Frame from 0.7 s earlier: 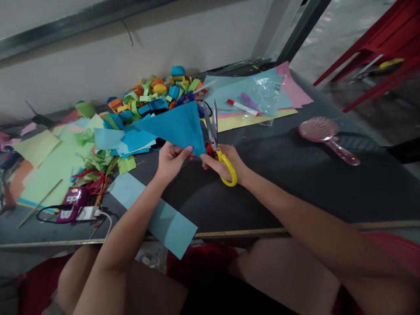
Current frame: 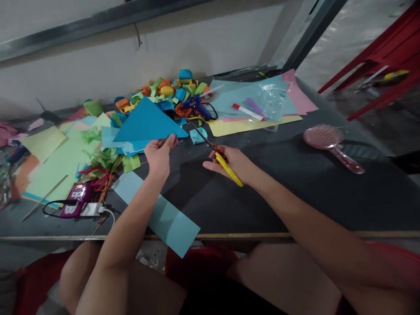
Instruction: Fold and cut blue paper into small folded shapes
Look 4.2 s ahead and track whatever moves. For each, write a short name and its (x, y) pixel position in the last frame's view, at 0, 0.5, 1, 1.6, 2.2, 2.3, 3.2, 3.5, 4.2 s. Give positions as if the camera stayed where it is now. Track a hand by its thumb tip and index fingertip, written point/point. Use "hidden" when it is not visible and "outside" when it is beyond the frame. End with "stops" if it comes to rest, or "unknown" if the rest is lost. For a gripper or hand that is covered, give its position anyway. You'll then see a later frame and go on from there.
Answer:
folded blue paper triangle: (148, 125) (148, 127) (152, 126) (155, 127) (166, 126) (173, 131) (178, 133) (180, 134) (178, 139)
scissors with yellow and red handles: (214, 149) (213, 149) (211, 154) (212, 154) (227, 142) (230, 142) (225, 143) (223, 143) (220, 144)
left hand: (177, 134)/(171, 141) (178, 134)/(172, 145) (184, 136)/(175, 148) (187, 139)/(180, 148) (195, 144)/(185, 157) (199, 147)/(191, 160) (202, 149)/(194, 159) (204, 150)/(197, 156) (206, 153)/(198, 155)
right hand: (203, 165)/(212, 160) (204, 169)/(213, 162) (203, 168)/(216, 169) (203, 167)/(216, 169) (207, 156)/(214, 156) (207, 154)/(215, 157) (206, 157)/(213, 157) stops

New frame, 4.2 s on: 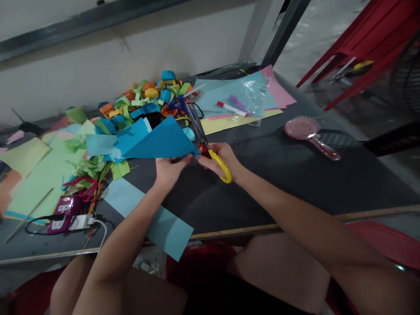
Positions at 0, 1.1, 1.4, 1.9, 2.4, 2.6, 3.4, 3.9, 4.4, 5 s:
folded blue paper triangle: (165, 143) (156, 141) (158, 142) (161, 144) (141, 138) (136, 136) stops
scissors with yellow and red handles: (205, 144) (208, 142) (208, 142) (207, 142) (209, 141) (201, 153) (199, 156) stops
left hand: (193, 155)/(186, 157) (188, 151)/(182, 152) (192, 154)/(184, 152) (193, 154)/(185, 153) (177, 144)/(171, 146) (171, 142)/(165, 145) stops
right hand: (196, 159)/(200, 159) (193, 158)/(198, 157) (194, 159)/(201, 160) (194, 159)/(199, 158) (193, 161)/(204, 153) (192, 167)/(205, 164) (191, 168)/(211, 170) (189, 169)/(212, 171) (190, 168)/(214, 171) (189, 167)/(216, 169)

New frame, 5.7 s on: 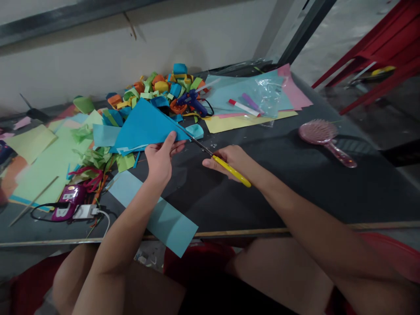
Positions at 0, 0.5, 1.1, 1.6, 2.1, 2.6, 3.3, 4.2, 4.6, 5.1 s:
folded blue paper triangle: (146, 128) (143, 127) (143, 126) (153, 127) (160, 128) (157, 127) (157, 128) stops
left hand: (176, 130)/(174, 140) (177, 131)/(174, 141) (175, 131)/(173, 140) (184, 135)/(180, 144) (188, 137)/(184, 145) (188, 138)/(184, 147) (189, 138)/(184, 147) (189, 137)/(185, 146) (188, 137)/(185, 146) (171, 130)/(170, 139)
right hand: (198, 163)/(226, 167) (201, 162)/(226, 168) (197, 165)/(225, 168) (202, 168)/(210, 170) (205, 163)/(210, 171) (202, 166)/(212, 169) (202, 165)/(217, 170) (199, 164)/(225, 168) stops

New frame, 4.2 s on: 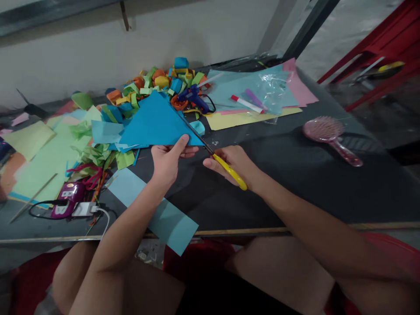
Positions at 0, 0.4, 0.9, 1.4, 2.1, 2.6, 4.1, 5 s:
folded blue paper triangle: (157, 124) (158, 125) (159, 125) (159, 126) (167, 130) (168, 130) (168, 129) (175, 134)
left hand: (189, 134)/(186, 144) (189, 133)/(185, 143) (171, 127)/(169, 136) (174, 128)/(168, 132) (180, 131)/(174, 132) (182, 131)/(174, 132) (182, 132)/(176, 134) (187, 135)/(182, 140)
right hand: (200, 162)/(226, 166) (200, 162)/(225, 166) (200, 164)/(226, 168) (197, 166)/(214, 167) (202, 164)/(216, 168) (202, 163)/(221, 168) (200, 160)/(225, 167) (200, 161)/(218, 166)

